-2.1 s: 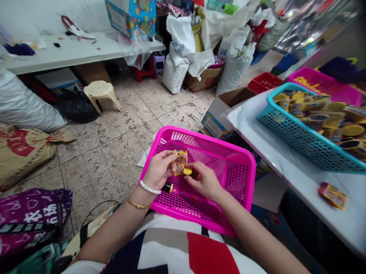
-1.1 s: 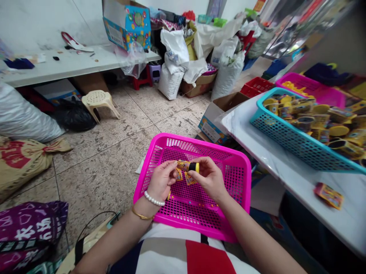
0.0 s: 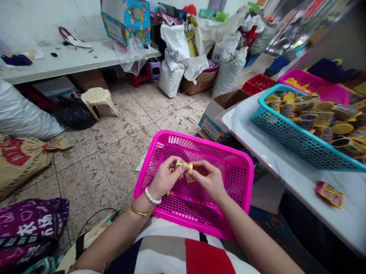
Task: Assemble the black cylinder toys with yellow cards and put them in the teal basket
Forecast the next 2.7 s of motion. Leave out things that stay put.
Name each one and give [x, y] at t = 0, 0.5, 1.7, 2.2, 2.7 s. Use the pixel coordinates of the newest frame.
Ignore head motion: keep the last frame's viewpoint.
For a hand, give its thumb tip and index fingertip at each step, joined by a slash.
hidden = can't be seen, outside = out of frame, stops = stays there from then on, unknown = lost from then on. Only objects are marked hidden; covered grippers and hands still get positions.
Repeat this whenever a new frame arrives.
black cylinder toy with yellow cap: [188, 167] [191, 171] outside hidden hidden
yellow printed card sleeve: [183, 165] [187, 171] [360, 91] hidden hidden
right hand: [189, 172]/[191, 167] [194, 168]/[193, 167] [355, 96]/[359, 88] [300, 65]/[297, 73] [167, 174]/[160, 170]

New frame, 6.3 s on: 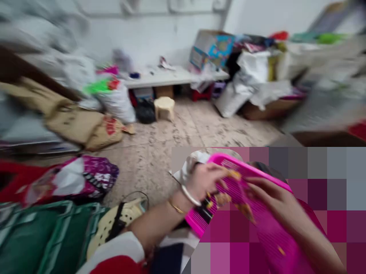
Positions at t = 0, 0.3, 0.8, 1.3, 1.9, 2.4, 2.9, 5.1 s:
black cylinder toy with yellow cap: [222, 197] [222, 197] [242, 203] [296, 194] hidden hidden hidden outside
yellow printed card sleeve: hidden [228, 172] [242, 190] [243, 185] [243, 187] [247, 190] [251, 194] [365, 203]
pink perforated plastic basket: [249, 221] [249, 221] [249, 221] [249, 221] [249, 221] [249, 221] [249, 221] [257, 222]

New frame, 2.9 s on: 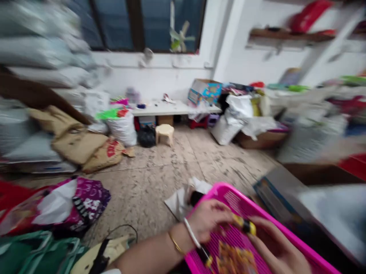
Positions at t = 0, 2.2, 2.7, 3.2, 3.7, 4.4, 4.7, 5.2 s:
black cylinder toy with yellow cap: hidden [352, 241] outside hidden hidden hidden hidden hidden
yellow printed card sleeve: [237, 221] [336, 232] outside hidden hidden hidden hidden hidden
yellow printed card sleeve: hidden hidden hidden [227, 255] [226, 233] [233, 233] [237, 230] [245, 232]
pink perforated plastic basket: [252, 240] [254, 260] [257, 260] [253, 261] stops
left hand: [239, 220]/[234, 217] [211, 201]/[209, 193] [209, 203]/[209, 195] [217, 210]/[219, 194] [225, 215]/[228, 210] [232, 230]/[231, 228] [239, 237]/[235, 237] [232, 224]/[231, 228]

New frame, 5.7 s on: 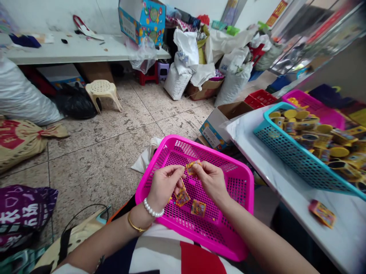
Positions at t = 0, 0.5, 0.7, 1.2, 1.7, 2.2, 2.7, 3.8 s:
black cylinder toy with yellow cap: [167, 197] [167, 197] [167, 197] [172, 191] [191, 164] [191, 167] [189, 168] [190, 163]
yellow printed card sleeve: [192, 167] [187, 165] [176, 160] [178, 163] [179, 161] [182, 165] [180, 168] [184, 163]
left hand: [185, 167]/[187, 172] [184, 167]/[181, 169] [175, 159]/[171, 161] [178, 161]/[175, 162] [177, 160]/[175, 160] [180, 161]/[179, 164] [187, 168]/[186, 164] [187, 164]/[185, 154]
right hand: [192, 165]/[192, 173] [189, 171]/[186, 168] [176, 182]/[173, 179] [174, 196]/[169, 189] [193, 166]/[192, 158] [190, 171]/[187, 155] [191, 173]/[190, 160] [191, 166]/[192, 161]

